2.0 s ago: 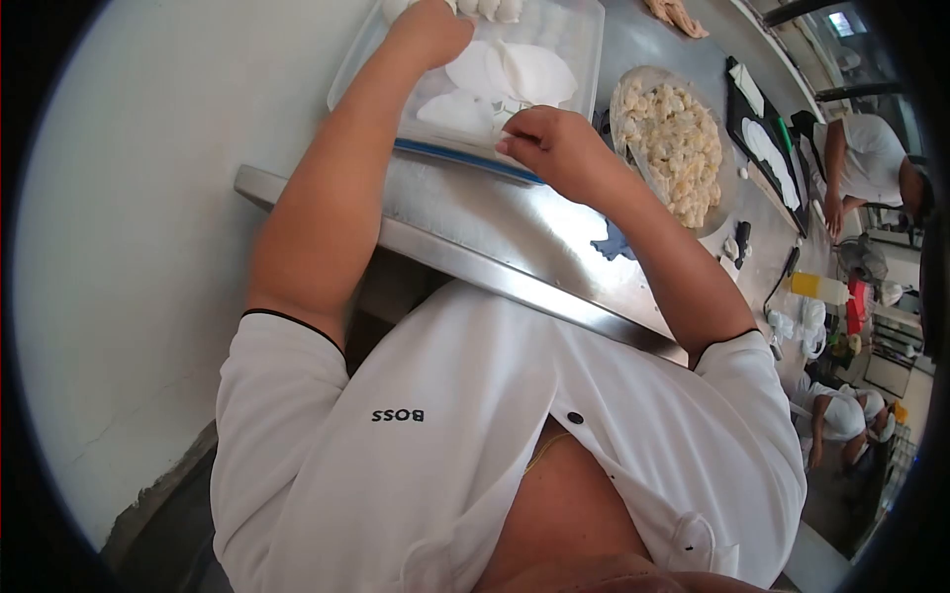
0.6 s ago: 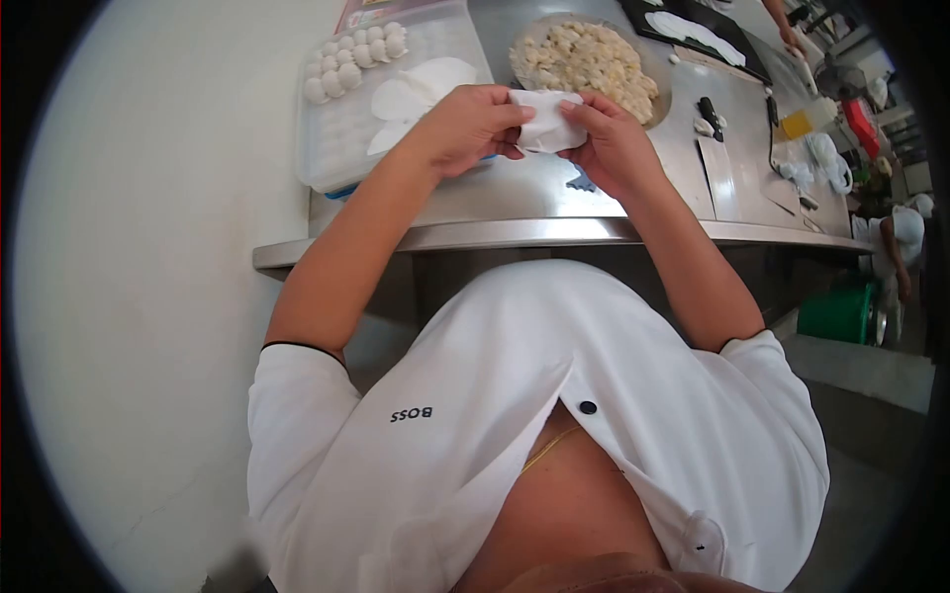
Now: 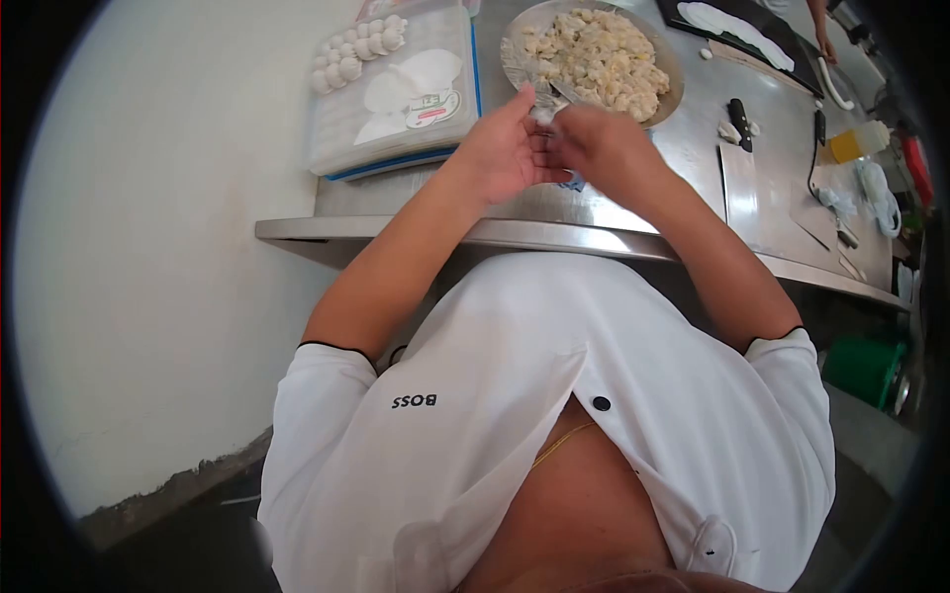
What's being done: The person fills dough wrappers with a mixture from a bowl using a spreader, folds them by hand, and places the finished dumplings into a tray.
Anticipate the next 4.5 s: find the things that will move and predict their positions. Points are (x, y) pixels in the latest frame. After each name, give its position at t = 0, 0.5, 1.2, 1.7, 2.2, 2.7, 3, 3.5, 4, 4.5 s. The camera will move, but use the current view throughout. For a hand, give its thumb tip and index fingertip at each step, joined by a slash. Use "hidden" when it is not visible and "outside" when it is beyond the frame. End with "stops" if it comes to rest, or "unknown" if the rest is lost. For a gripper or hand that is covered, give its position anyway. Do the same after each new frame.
white dough wrapper (dumpling): (545, 114) (541, 123) (515, 172) (503, 160) (515, 167) (532, 145) (535, 141) (536, 139) (547, 132) (550, 134)
metal spreader: (561, 92) (575, 99) (556, 95) (590, 115) (605, 113) (612, 115) (611, 117) (606, 107) (581, 123) (612, 132)
left hand: (544, 97)/(566, 121) (529, 84)/(547, 89) (519, 152)/(527, 156) (509, 139)/(514, 142) (518, 147)/(523, 155) (529, 106)/(533, 119) (525, 102)/(530, 122) (521, 96)/(525, 118) (533, 89)/(544, 96) (534, 94)/(548, 100)
right hand: (563, 141)/(566, 134) (597, 104)/(614, 104) (591, 112)/(588, 102) (622, 138)/(617, 136) (641, 127)/(637, 128) (646, 129)/(642, 126) (660, 132)/(648, 123) (657, 128)/(648, 123) (637, 157)/(625, 143) (661, 158)/(650, 146)

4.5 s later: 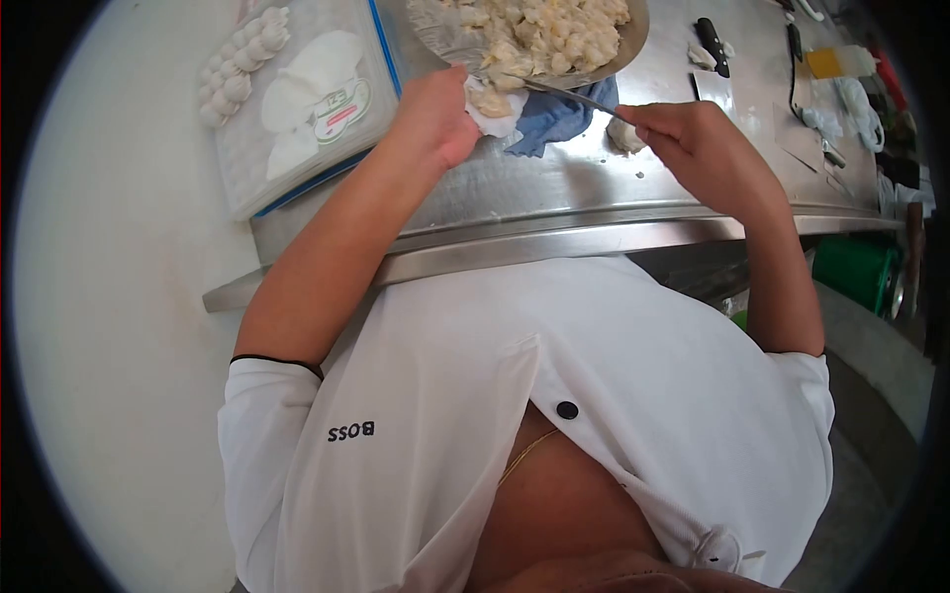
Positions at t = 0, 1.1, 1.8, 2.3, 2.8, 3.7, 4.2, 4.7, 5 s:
white dough wrapper (dumpling): (493, 104) (438, 79) (451, 76) (471, 79) (486, 92) (493, 98) (486, 85) (496, 93) (492, 94)
metal spreader: (576, 98) (549, 72) (652, 132) stops
left hand: (463, 60)/(482, 61) (391, 30)/(435, 27) (400, 23)/(462, 17) (441, 41)/(478, 48) (476, 68)/(500, 71) (477, 77)/(492, 82) (489, 81)/(482, 65) (497, 92)/(500, 79) (490, 86)/(493, 74)
right hand: (648, 132)/(630, 112) (596, 99)/(593, 82) (501, 100)/(500, 72) (508, 76)/(515, 66) (506, 96)/(512, 89) (515, 97)/(519, 98) (520, 85)/(516, 94) (520, 85)/(517, 82) (522, 93)/(517, 82)

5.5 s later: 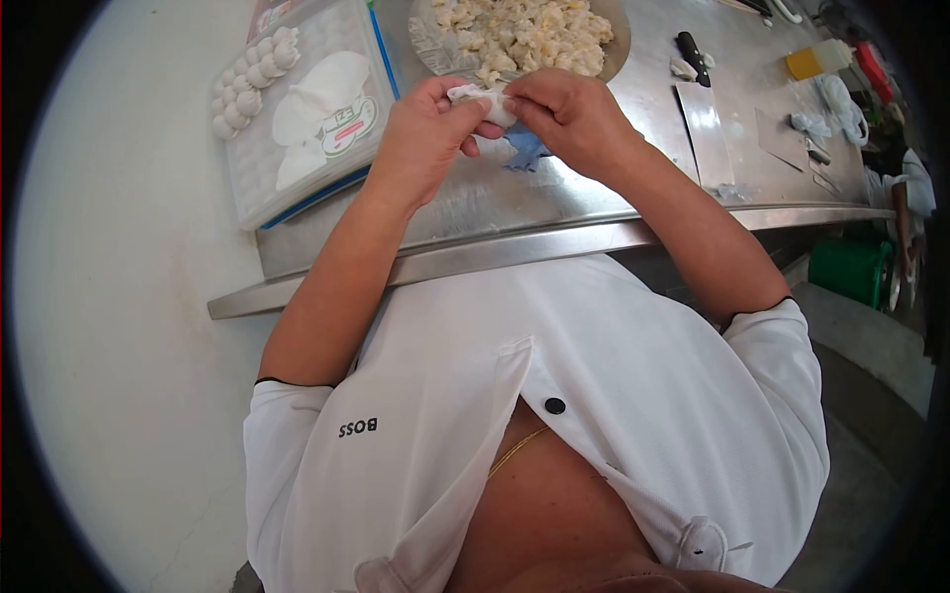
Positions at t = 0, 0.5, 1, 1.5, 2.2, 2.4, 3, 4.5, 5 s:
left hand: (489, 96)/(484, 85) (488, 93)/(489, 83) (492, 100)/(492, 91) (491, 97)/(490, 90) (469, 82)/(482, 83) (478, 87)/(482, 85) (474, 88)/(480, 89) (494, 103)/(491, 101) (497, 107)/(494, 102)

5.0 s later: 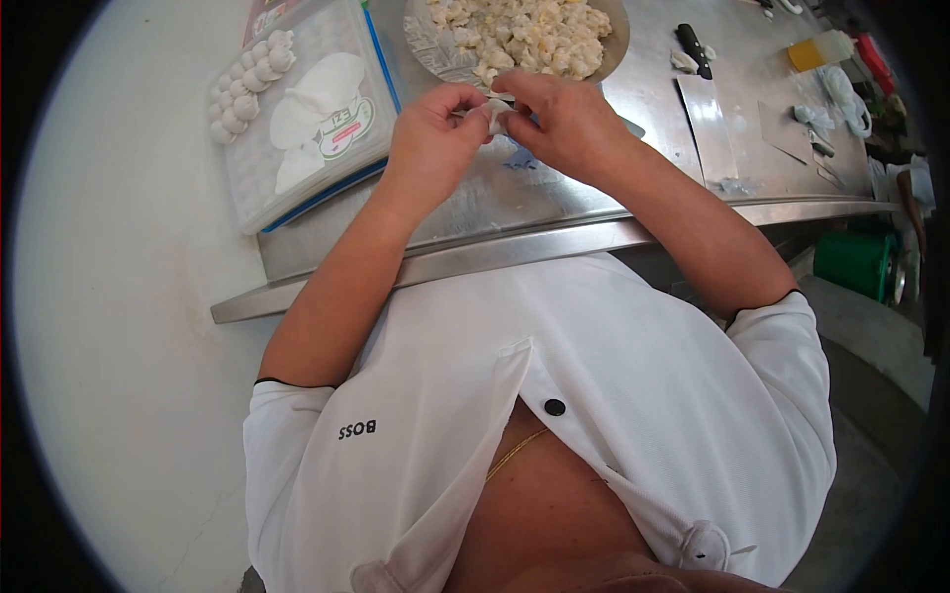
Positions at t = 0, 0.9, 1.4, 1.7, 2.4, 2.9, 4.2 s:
white dough wrapper (dumpling): (496, 116) (490, 111) (490, 113) (494, 111) (479, 102) (473, 104) (481, 101)
left hand: (492, 106)/(489, 100) (489, 98)/(491, 94) (491, 108)/(490, 102) (487, 105)/(487, 99) (453, 70)/(501, 78) (456, 71)/(492, 82) (460, 78)/(494, 78)
right hand: (512, 113)/(506, 102) (513, 109)/(516, 107) (513, 111)/(514, 108) (516, 107)/(512, 99) (500, 96)/(488, 83) (506, 106)/(497, 91) (503, 99)/(504, 87)

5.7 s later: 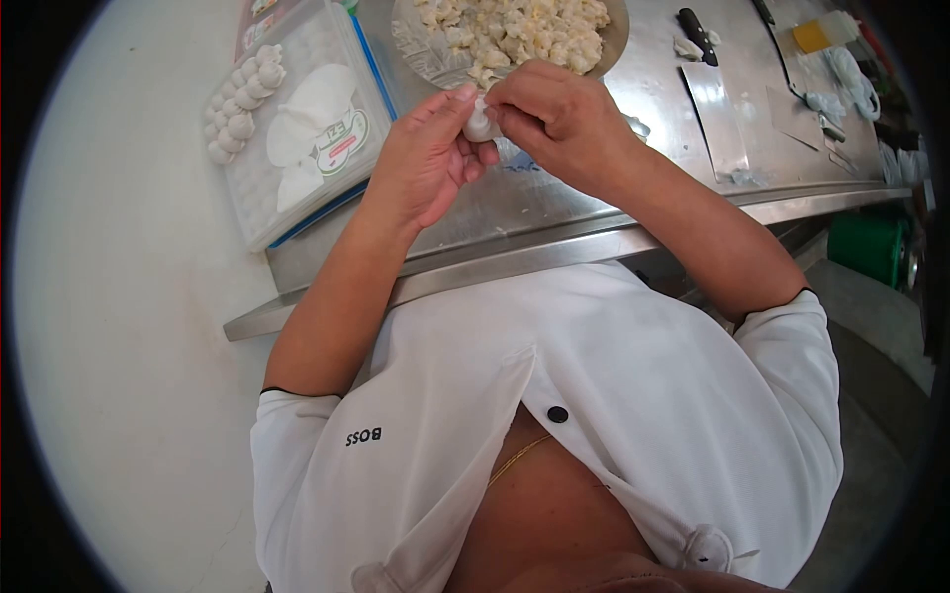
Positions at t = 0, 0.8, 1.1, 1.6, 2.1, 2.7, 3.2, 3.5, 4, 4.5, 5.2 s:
white dough wrapper (dumpling): (479, 120) (479, 123) (482, 124) (478, 121) (473, 117) (470, 87) (473, 101) (485, 104) (472, 99) (463, 93) (476, 96)
left hand: (463, 86)/(491, 98) (465, 85)/(488, 106) (465, 88)/(491, 107) (463, 84)/(483, 106) (459, 88)/(475, 102) (423, 77)/(454, 62) (439, 84)/(477, 86) (456, 88)/(489, 89) (457, 90)/(479, 83) (446, 85)/(470, 80) (454, 86)/(481, 80)
right hand: (501, 112)/(498, 102) (499, 109)/(494, 107) (500, 110)/(498, 102) (495, 106)/(494, 106) (499, 82)/(501, 83) (491, 83)/(494, 98) (496, 82)/(495, 99) (498, 86)/(495, 98) (496, 91)/(492, 101) (497, 88)/(497, 97) (500, 76)/(496, 92)

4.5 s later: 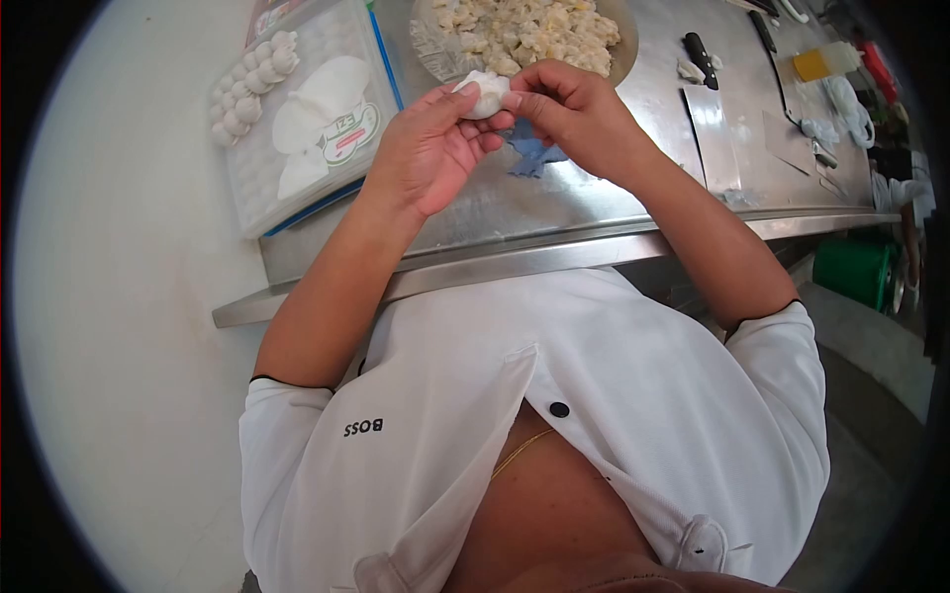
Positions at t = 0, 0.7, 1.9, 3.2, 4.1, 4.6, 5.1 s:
white dough wrapper (dumpling): (482, 95) (495, 99) (484, 106) (494, 95) (249, 95) (244, 105) (240, 105)
left hand: (467, 85)/(490, 83) (476, 87)/(501, 84) (507, 115)/(507, 89) (481, 85)/(497, 80) (242, 118)/(224, 100) (242, 117)/(233, 110) (247, 117)/(228, 104)
right hand: (516, 93)/(513, 102) (519, 82)/(514, 97) (506, 92)/(501, 88) (511, 113)/(504, 72) (246, 99)/(254, 83) (244, 101)/(254, 92) (241, 99)/(250, 91)

